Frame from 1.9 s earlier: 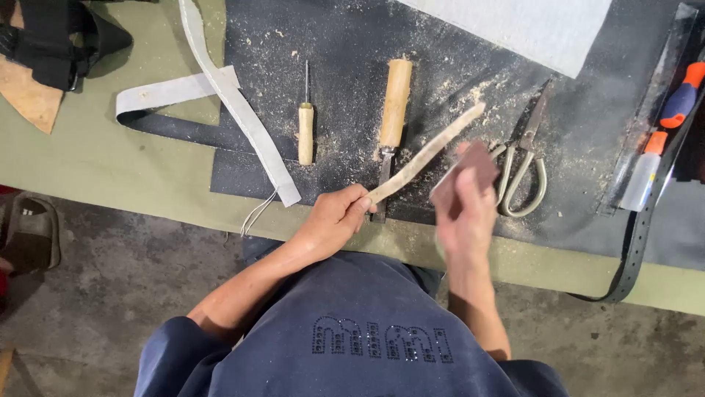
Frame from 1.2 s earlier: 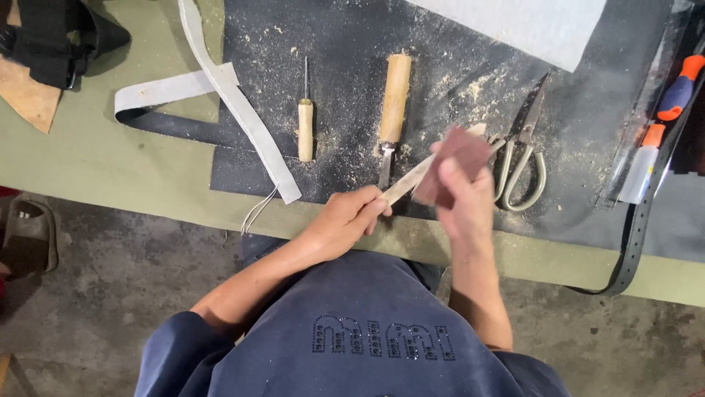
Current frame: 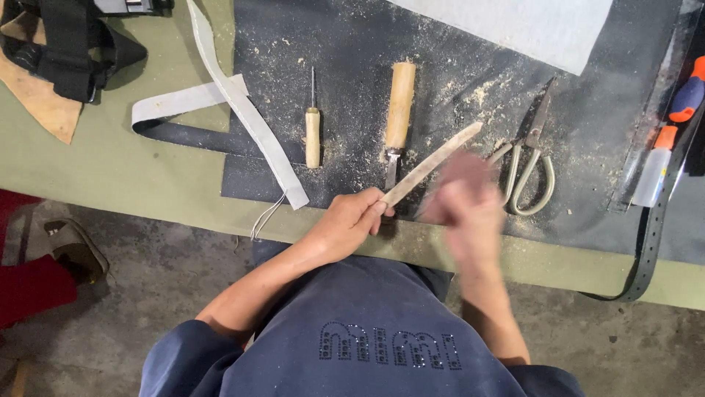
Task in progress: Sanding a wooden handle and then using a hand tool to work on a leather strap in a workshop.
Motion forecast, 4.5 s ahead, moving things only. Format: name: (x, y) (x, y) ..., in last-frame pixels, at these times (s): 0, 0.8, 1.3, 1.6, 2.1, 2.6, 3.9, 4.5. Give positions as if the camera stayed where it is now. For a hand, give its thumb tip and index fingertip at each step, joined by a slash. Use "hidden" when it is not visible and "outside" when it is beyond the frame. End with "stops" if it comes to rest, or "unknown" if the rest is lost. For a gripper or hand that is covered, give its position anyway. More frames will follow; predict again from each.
thin tan leather strip: (427, 164) (430, 164) (415, 190) (430, 168) (433, 162) (402, 202) (460, 162) (433, 178)
reddish-brown sandpaper pad: (456, 187) (480, 182) (467, 171) (443, 198) (433, 205) (433, 193) (426, 199) (465, 178)
left hand: (382, 203)/(387, 218) (382, 202)/(389, 214) (371, 209)/(374, 221) (378, 199)/(381, 213) (372, 201)/(374, 215) (367, 215)/(367, 226) (370, 206)/(366, 225) (372, 208)/(369, 227)
right hand: (440, 179)/(455, 164) (469, 167)/(487, 166) (456, 157)/(468, 146) (425, 200)/(430, 187) (409, 212)/(423, 191) (406, 189)/(422, 178) (403, 194)/(418, 175) (457, 164)/(469, 150)

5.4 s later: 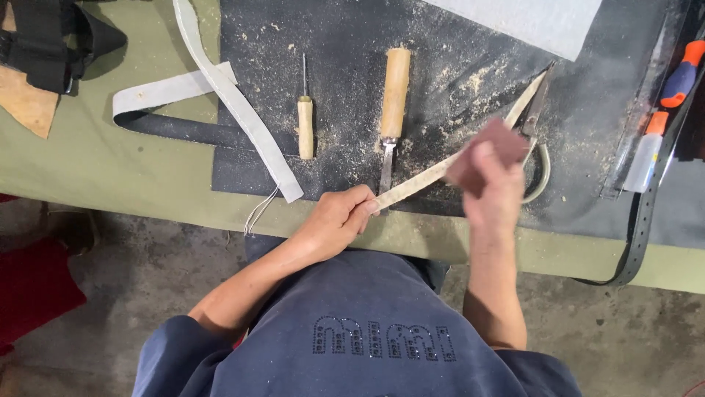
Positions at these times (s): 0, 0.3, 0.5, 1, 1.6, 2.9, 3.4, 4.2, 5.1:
thin tan leather strip: (436, 172) (427, 178) (461, 154) (440, 166) (445, 128) (467, 142) (454, 139) (473, 122) (478, 132)
reddish-brown sandpaper pad: (487, 157) (469, 163) (424, 186) (488, 156) (429, 195) (421, 185) (409, 187) (445, 166) (439, 175)
left hand: (374, 202)/(368, 221) (373, 202)/(367, 221) (374, 196)/(370, 216) (371, 200)/(367, 218) (368, 190)/(369, 204) (374, 205)/(373, 220) (371, 201)/(374, 217) (368, 198)/(368, 218) (373, 210)/(380, 223)
right hand: (486, 144)/(491, 136) (455, 148)/(459, 137) (406, 180)/(415, 164) (486, 140)/(497, 134) (414, 193)/(422, 181) (408, 186)/(416, 172) (390, 180)/(399, 168) (434, 153)/(445, 140) (430, 165)/(436, 162)

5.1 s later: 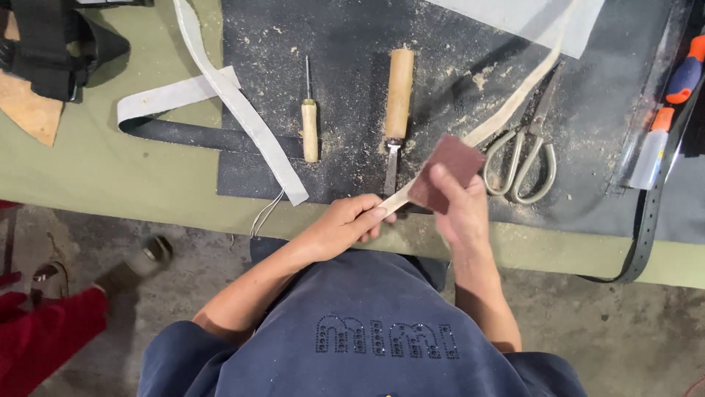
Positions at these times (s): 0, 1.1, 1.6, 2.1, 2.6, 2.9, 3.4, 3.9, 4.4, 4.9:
thin tan leather strip: (485, 130) (480, 123) (477, 125) (497, 114) (496, 117) (499, 118) (486, 135) (470, 135) (483, 145) (452, 169)
reddish-brown sandpaper pad: (446, 174) (439, 173) (430, 176) (468, 158) (462, 153) (468, 150) (413, 194) (494, 140) (487, 163) (499, 148)
left hand: (380, 210)/(388, 223) (388, 203)/(387, 219) (381, 200)/(381, 217) (383, 204)/(379, 221) (378, 207)/(373, 226) (376, 211)/(373, 228) (375, 212)/(374, 229) (362, 214)/(360, 230) (358, 212)/(358, 229) (339, 228)/(340, 245)
right hand: (436, 164)/(443, 161) (426, 160)/(440, 148) (417, 168)/(428, 160) (467, 146)/(472, 138) (457, 140)/(462, 130) (461, 139)/(465, 129) (399, 189)/(405, 177) (492, 128)/(498, 118) (490, 147)/(490, 137) (489, 136)/(499, 127)

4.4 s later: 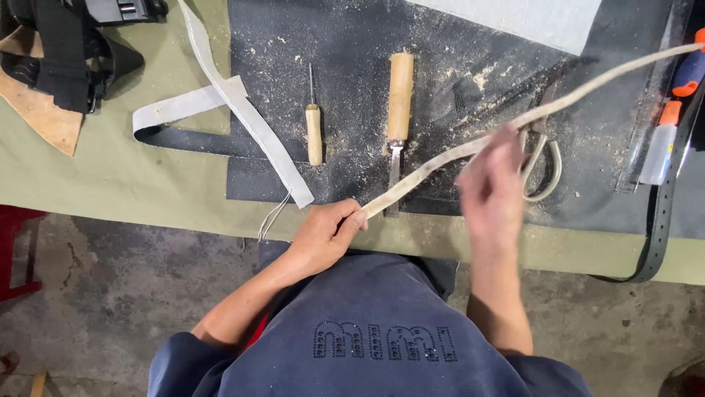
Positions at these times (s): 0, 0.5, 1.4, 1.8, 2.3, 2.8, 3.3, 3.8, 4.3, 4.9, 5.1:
thin tan leather strip: (485, 142) (454, 167) (460, 111) (492, 124) (457, 109) (438, 156) (433, 187) (377, 147) (418, 197) (415, 181) (430, 157)
reddish-brown sandpaper pad: (489, 161) (502, 146) (471, 181) (450, 158) (423, 191) (488, 127) (491, 151) (502, 172) (509, 144) (413, 224) (402, 207)
left hand: (362, 213)/(362, 230) (343, 228)/(345, 246) (376, 196)/(384, 217) (362, 222)/(366, 241) (372, 201)/(381, 219) (339, 233)/(341, 252) (403, 208)/(408, 196) (360, 180)/(367, 189) (368, 233)/(366, 248) (357, 213)/(367, 198) (362, 221)/(376, 215)
right hand: (492, 144)/(492, 135) (491, 134)/(501, 124) (451, 173)/(465, 147) (433, 147)/(442, 138) (412, 187)/(422, 182) (476, 110)/(481, 101) (479, 142)/(488, 135) (481, 184)/(485, 149) (494, 136)/(505, 117) (387, 236)/(412, 192) (380, 215)/(392, 189)

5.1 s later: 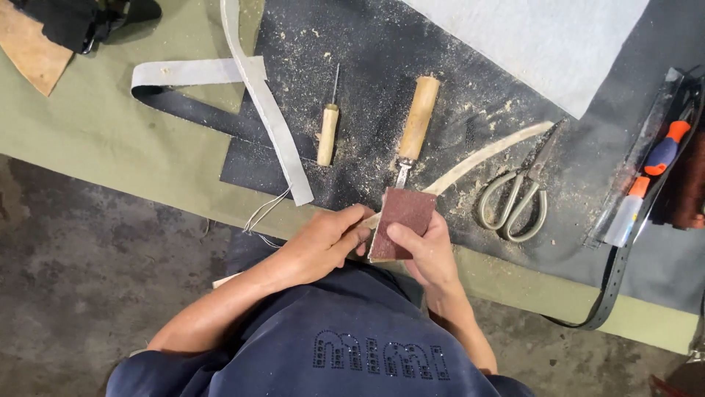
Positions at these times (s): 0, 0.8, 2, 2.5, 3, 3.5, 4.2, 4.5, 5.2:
thin tan leather strip: (443, 183) (449, 171) (388, 224) (429, 168) (464, 179) (381, 191) (396, 218) (394, 179) (390, 177)
reddish-brown sandpaper pad: (402, 225) (413, 220) (519, 176) (420, 228) (418, 214) (589, 153) (507, 175) (464, 215) (585, 166)
left hand: (364, 232)/(377, 228) (374, 209)/(381, 214) (345, 240)/(343, 255) (372, 220)/(371, 234) (383, 222)/(375, 241) (323, 236)/(325, 251) (327, 241)/(328, 261) (340, 221)/(347, 237) (317, 229)/(318, 247)
right hand: (380, 229)/(396, 205) (385, 225)/(397, 190) (511, 168)/(510, 163) (395, 234)/(405, 204) (401, 211)/(408, 195) (589, 142)/(590, 130) (494, 159)/(485, 171) (441, 208)/(443, 190) (583, 153)/(578, 142)

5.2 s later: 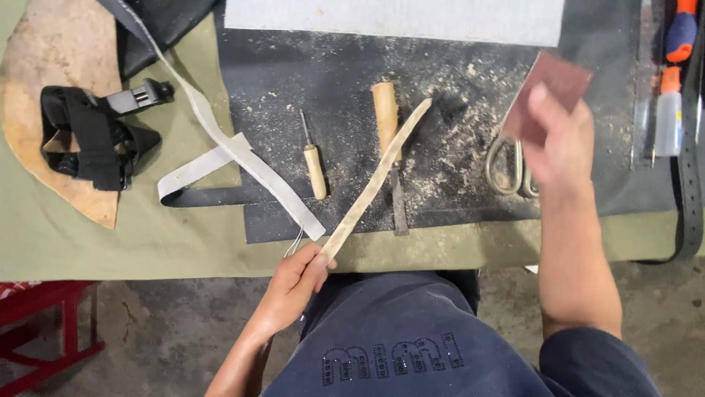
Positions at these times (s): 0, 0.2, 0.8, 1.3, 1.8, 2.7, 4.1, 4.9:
thin tan leather strip: (372, 185) (386, 167) (381, 191) (420, 175) (381, 180) (412, 168) (387, 228) (412, 173)
reddish-brown sandpaper pad: (546, 99) (420, 214) (510, 94) (392, 215) (450, 182) (401, 225) (445, 165) (390, 233)
left hand: (322, 256)/(332, 271) (346, 233)/(354, 245) (323, 264)/(329, 277) (354, 249)/(365, 261) (338, 245)/(350, 257) (360, 232)/(373, 244) (336, 280)/(343, 295) (364, 234)/(376, 239)
right hand: (531, 90)/(533, 77) (406, 223)/(395, 186) (490, 82)/(485, 82) (375, 213)/(380, 203) (437, 180)/(451, 172) (389, 232)/(388, 206) (426, 165)/(426, 150) (367, 240)/(375, 216)

